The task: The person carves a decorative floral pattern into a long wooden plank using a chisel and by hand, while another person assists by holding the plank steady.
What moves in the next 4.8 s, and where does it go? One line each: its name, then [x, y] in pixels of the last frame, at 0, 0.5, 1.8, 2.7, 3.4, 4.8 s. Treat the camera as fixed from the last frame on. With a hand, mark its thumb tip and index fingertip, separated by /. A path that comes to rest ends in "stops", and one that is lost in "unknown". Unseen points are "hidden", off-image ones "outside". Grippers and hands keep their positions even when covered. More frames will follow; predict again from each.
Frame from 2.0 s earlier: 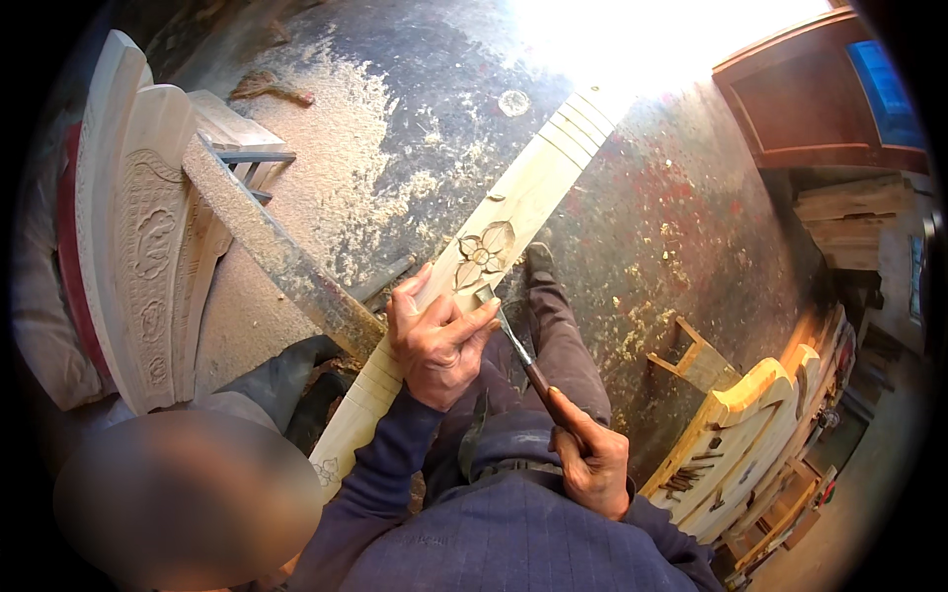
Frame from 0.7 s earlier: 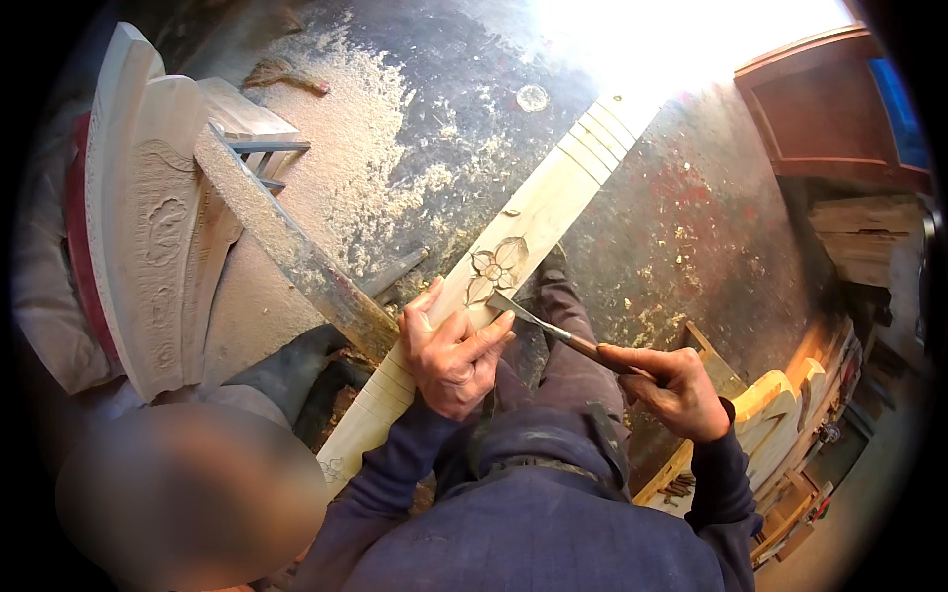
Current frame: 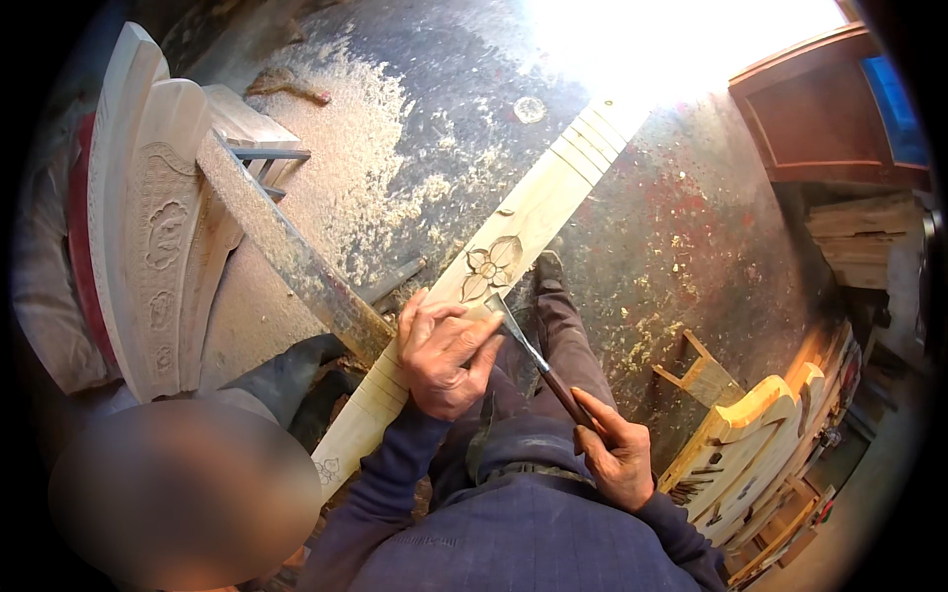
left hand: [490, 338]/[496, 315] [495, 339]/[504, 325] [492, 336]/[502, 326] [491, 334]/[502, 326] [489, 333]/[501, 325] [514, 334]/[494, 332]
right hand: [577, 433]/[574, 390] [570, 441]/[562, 398] [562, 445]/[555, 403] [560, 445]/[556, 403] [555, 443]/[553, 402] [564, 436]/[565, 395]

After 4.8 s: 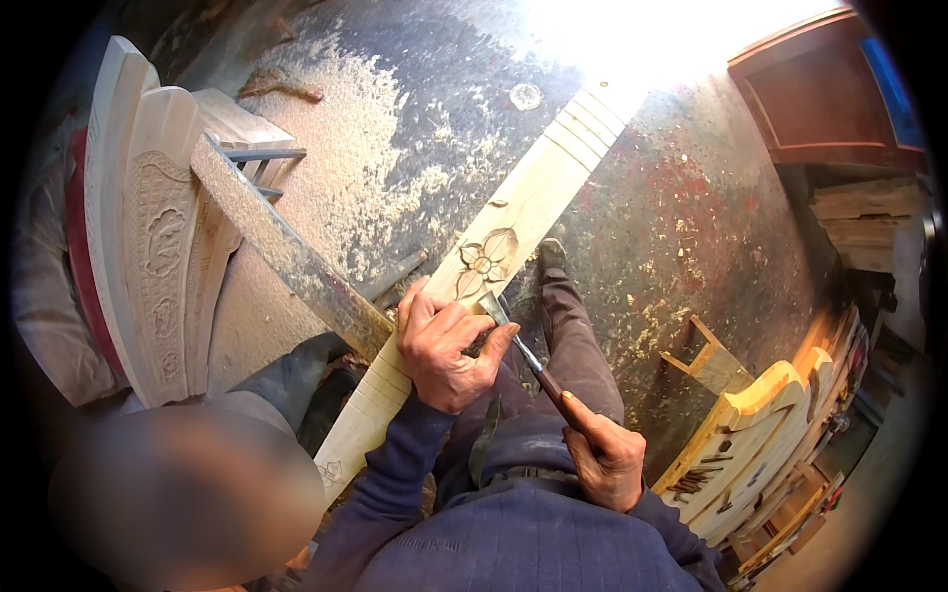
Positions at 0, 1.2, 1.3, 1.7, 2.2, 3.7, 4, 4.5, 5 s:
wood chisel with dark wooden handle: [542, 374] [542, 371] [543, 372] [545, 371] [550, 368] [549, 362] [566, 350] [540, 379] [538, 392]
left hand: [513, 330]/[492, 328] [515, 320]/[464, 310] [517, 323]/[465, 312] [521, 329]/[464, 338] [526, 332]/[465, 341] [526, 332]/[466, 342] [523, 326]/[466, 338] [524, 349]/[534, 323] [529, 358]/[538, 328]
right hand: [569, 433]/[568, 392] [573, 434]/[570, 393] [573, 433]/[571, 392] [576, 427]/[572, 388] [588, 428]/[581, 388] [584, 420]/[579, 379] [612, 396]/[598, 357] [573, 445]/[571, 398] [540, 454]/[540, 430]

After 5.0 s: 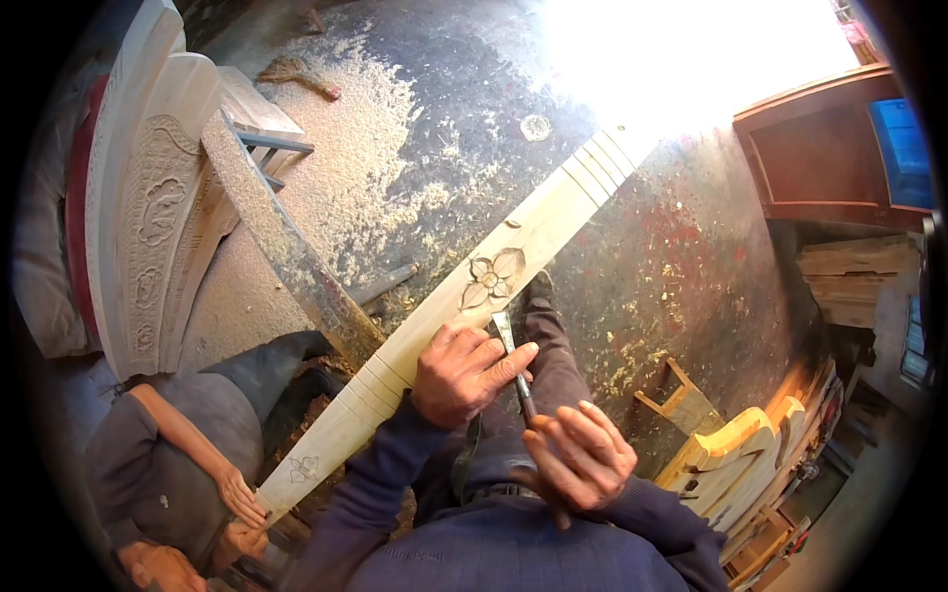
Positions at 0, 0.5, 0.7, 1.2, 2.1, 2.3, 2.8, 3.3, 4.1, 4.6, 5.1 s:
wood chisel with dark wooden handle: [527, 407] [491, 408] [490, 407] [490, 408] [490, 407] [487, 409] [485, 409] [464, 397] [478, 400] stops
left hand: [520, 375]/[534, 346] [502, 359]/[511, 342] [494, 358]/[504, 347] [493, 358]/[503, 348] [485, 364]/[504, 350] [485, 365]/[503, 351] [480, 365]/[503, 353] [461, 361]/[489, 351] [464, 360]/[491, 357] stops
right hand: [523, 467]/[527, 442] [455, 475]/[423, 461] [447, 486]/[467, 471] [443, 488]/[474, 472] [451, 491]/[472, 477] [453, 488]/[465, 474] [451, 484]/[462, 471] [404, 458]/[429, 454] [393, 482]/[433, 467] [416, 482]/[450, 471] [427, 478]/[451, 469]

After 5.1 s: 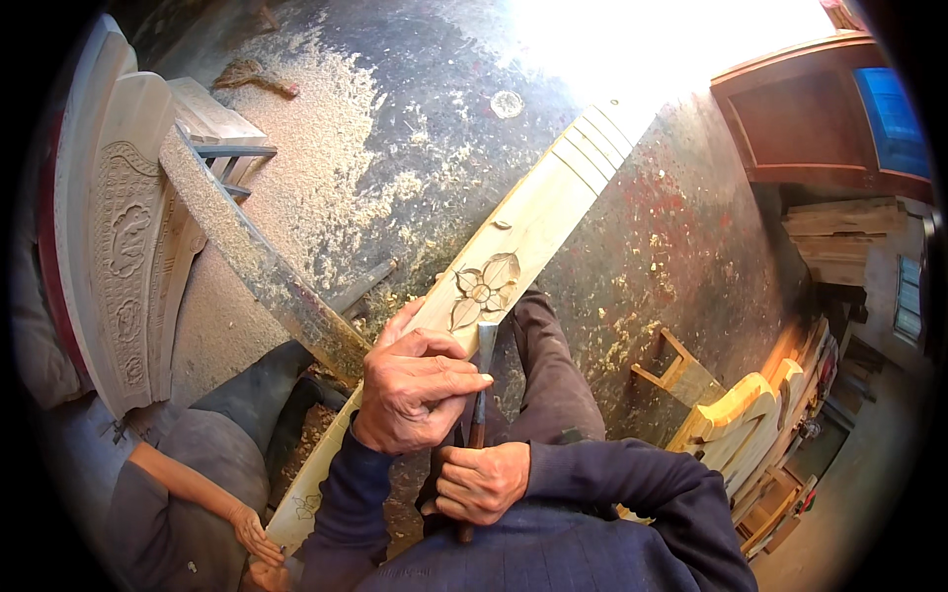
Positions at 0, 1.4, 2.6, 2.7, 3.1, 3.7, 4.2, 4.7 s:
left hand: [463, 384]/[485, 382] [489, 411]/[488, 393] [485, 400]/[481, 384] [483, 401]/[481, 386] [490, 408]/[482, 397] [490, 410]/[484, 392] [450, 423]/[477, 394] [486, 414]/[480, 391]
right hand: [436, 504]/[460, 490] [417, 506]/[454, 495] [424, 488]/[441, 480] [420, 486]/[437, 480] [425, 499]/[431, 487] [440, 493]/[441, 481] [381, 495]/[409, 485] [421, 492]/[433, 483]

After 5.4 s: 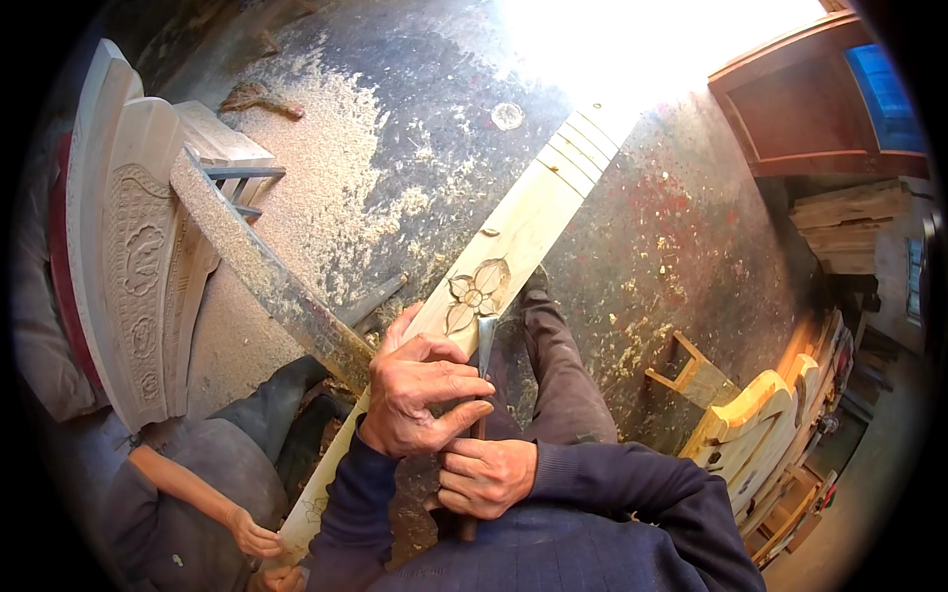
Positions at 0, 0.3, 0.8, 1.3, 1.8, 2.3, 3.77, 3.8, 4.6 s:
wood chisel with dark wooden handle: [480, 417] [479, 423] [482, 418] [486, 425] [485, 425] [480, 427] [519, 430] [521, 429] [548, 433]
left hand: [487, 407]/[484, 392] [487, 408]/[483, 396] [488, 405]/[485, 392] [490, 404]/[485, 394] [491, 403]/[486, 394] [488, 404]/[484, 393] [494, 400]/[497, 376] [491, 390]/[495, 363] [512, 376]/[513, 354]
right hand: [450, 497]/[460, 485] [436, 505]/[460, 494] [441, 499]/[465, 487] [445, 505]/[467, 490] [448, 502]/[471, 488] [437, 502]/[467, 490] [463, 495]/[485, 483] [462, 493]/[491, 480] [558, 487]/[567, 428]

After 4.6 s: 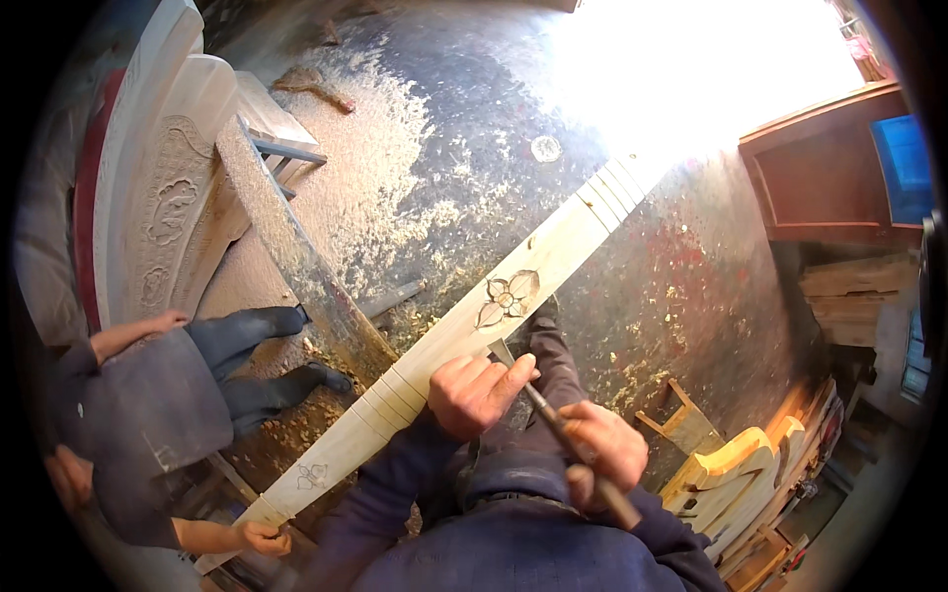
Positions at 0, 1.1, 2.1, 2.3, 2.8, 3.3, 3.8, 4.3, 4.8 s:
wood chisel with dark wooden handle: [554, 422] [584, 357] [579, 366] [581, 382] [578, 378] [573, 375] [579, 385] [574, 377] [574, 390]
left hand: [525, 376]/[531, 355] [523, 354]/[551, 328] [523, 351]/[544, 331] [524, 370]/[551, 342] [525, 365]/[549, 339] [524, 356]/[546, 337] [528, 361]/[552, 345] [526, 355]/[549, 339] [527, 375]/[551, 350]
right hand: [557, 470]/[571, 421] [620, 360]/[594, 352] [608, 381]/[589, 365] [611, 398]/[589, 380] [611, 391]/[585, 377] [607, 385]/[581, 372] [610, 400]/[586, 383] [604, 395]/[581, 378] [639, 404]/[589, 390]

